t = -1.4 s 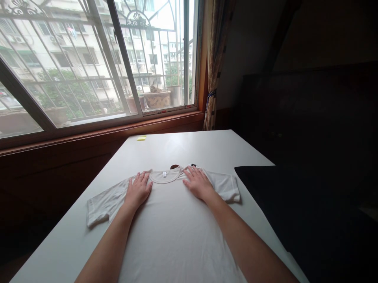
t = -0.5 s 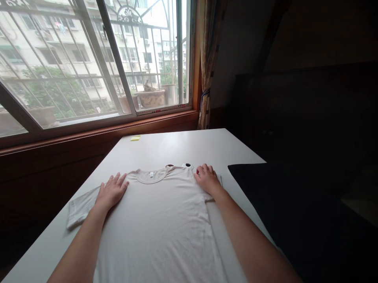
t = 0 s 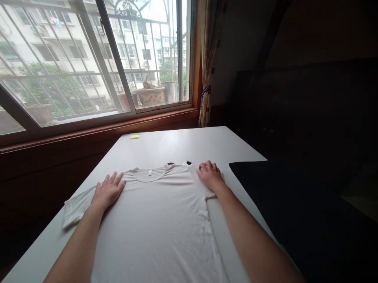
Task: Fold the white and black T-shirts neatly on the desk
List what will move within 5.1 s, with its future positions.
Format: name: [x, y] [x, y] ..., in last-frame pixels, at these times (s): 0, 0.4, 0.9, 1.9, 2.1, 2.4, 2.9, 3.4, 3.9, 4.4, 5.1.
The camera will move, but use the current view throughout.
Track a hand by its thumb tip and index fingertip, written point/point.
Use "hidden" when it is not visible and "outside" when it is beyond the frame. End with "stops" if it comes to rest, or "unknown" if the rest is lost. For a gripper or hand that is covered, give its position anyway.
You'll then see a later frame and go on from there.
white T-shirt: [157, 225] [157, 226] [155, 228] [157, 227] [157, 229] [158, 230] [159, 231] [161, 230] [163, 228] [164, 227] [168, 221]
right hand: [198, 171]/[200, 170] [198, 171]/[200, 169] [199, 171]/[201, 169] [201, 169]/[204, 161] [201, 169]/[204, 161] [196, 171]/[196, 160] [197, 176]/[196, 167] [196, 175]/[194, 166] [172, 176]/[171, 167] [174, 173]/[175, 163] [179, 171]/[175, 163]

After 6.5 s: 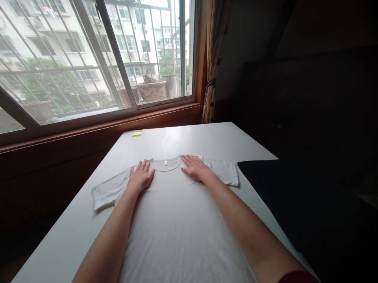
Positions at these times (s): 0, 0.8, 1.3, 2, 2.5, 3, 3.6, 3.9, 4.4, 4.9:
white T-shirt: [174, 218] [175, 223] [174, 215] [175, 202] [174, 203] [175, 207] [173, 201] [173, 196] [172, 199] [171, 207]
right hand: [182, 168]/[181, 158] [187, 185]/[187, 172] unknown

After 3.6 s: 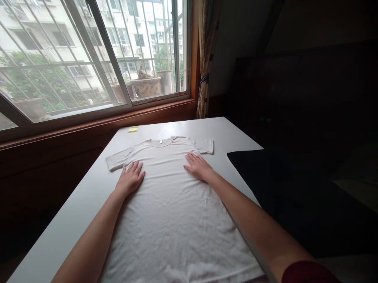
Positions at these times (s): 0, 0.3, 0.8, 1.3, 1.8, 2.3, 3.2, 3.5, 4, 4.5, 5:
white T-shirt: [168, 189] [168, 186] [167, 188] [166, 194] [166, 187] [165, 190] [165, 199] stops
left hand: [144, 172]/[142, 163] [144, 168]/[143, 160] [137, 170]/[139, 164] [129, 202]/[132, 188] [131, 189]/[133, 177] [130, 197]/[132, 182] outside outside unknown
right hand: [184, 166]/[186, 155] [183, 162]/[185, 153] [194, 162]/[191, 157] [200, 185]/[198, 171] [198, 177]/[196, 166] [199, 180]/[196, 168] [235, 268]/[228, 259] [245, 269]/[244, 276] [246, 274]/[244, 277] [249, 267]/[250, 276] [251, 271]/[250, 275]

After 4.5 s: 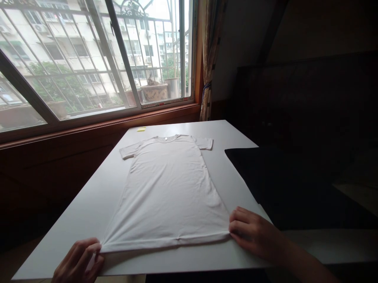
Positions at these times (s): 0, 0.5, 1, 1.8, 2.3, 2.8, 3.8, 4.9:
left hand: [102, 252]/[103, 248] [99, 252]/[104, 245] [97, 249]/[98, 245] [122, 202]/[120, 205] [121, 200]/[118, 207] [119, 201]/[117, 206] [138, 181]/[135, 172] [148, 180]/[148, 171]
right hand: [235, 232]/[235, 238] [236, 235]/[235, 238] [236, 234]/[235, 236] [230, 232]/[234, 236] [230, 234]/[233, 237] [233, 238]/[235, 240] [229, 239]/[233, 240] [190, 176]/[190, 166]

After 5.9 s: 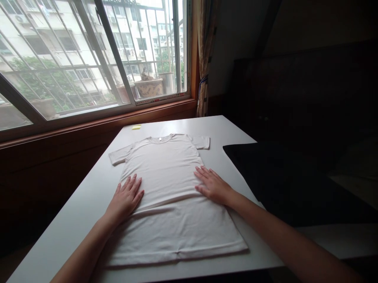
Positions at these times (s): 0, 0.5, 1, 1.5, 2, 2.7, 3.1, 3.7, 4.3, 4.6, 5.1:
white T-shirt: [167, 186] [166, 188] [163, 195] [169, 199] [170, 201] [169, 216] [169, 216] [169, 224] [169, 221] [171, 218] [171, 214]
left hand: [142, 192]/[141, 179] [123, 242]/[127, 234] unknown
right hand: [196, 188]/[193, 173] [215, 229]/[205, 198] [230, 257]/[219, 228] [226, 251]/[230, 250] [208, 236]/[198, 208] [227, 240]/[214, 232] [192, 188]/[187, 175] [191, 200]/[190, 183] [181, 169]/[183, 158] [192, 162]/[193, 154] [187, 164]/[184, 158]

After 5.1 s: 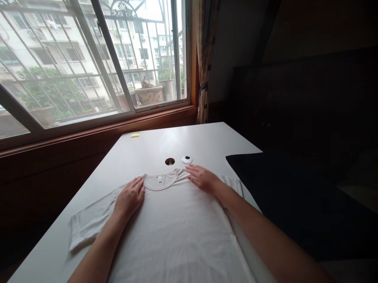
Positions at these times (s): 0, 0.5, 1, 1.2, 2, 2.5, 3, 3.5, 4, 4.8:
white T-shirt: [169, 237] [170, 236] [169, 237] [169, 239] [169, 239] [169, 240] [169, 241] [169, 242] [165, 245] [162, 243]
left hand: [144, 188]/[145, 179] [146, 189]/[145, 178] [136, 191]/[138, 181] [136, 190]/[138, 180] unknown
right hand: [188, 178]/[184, 170] [179, 185]/[176, 173] stops

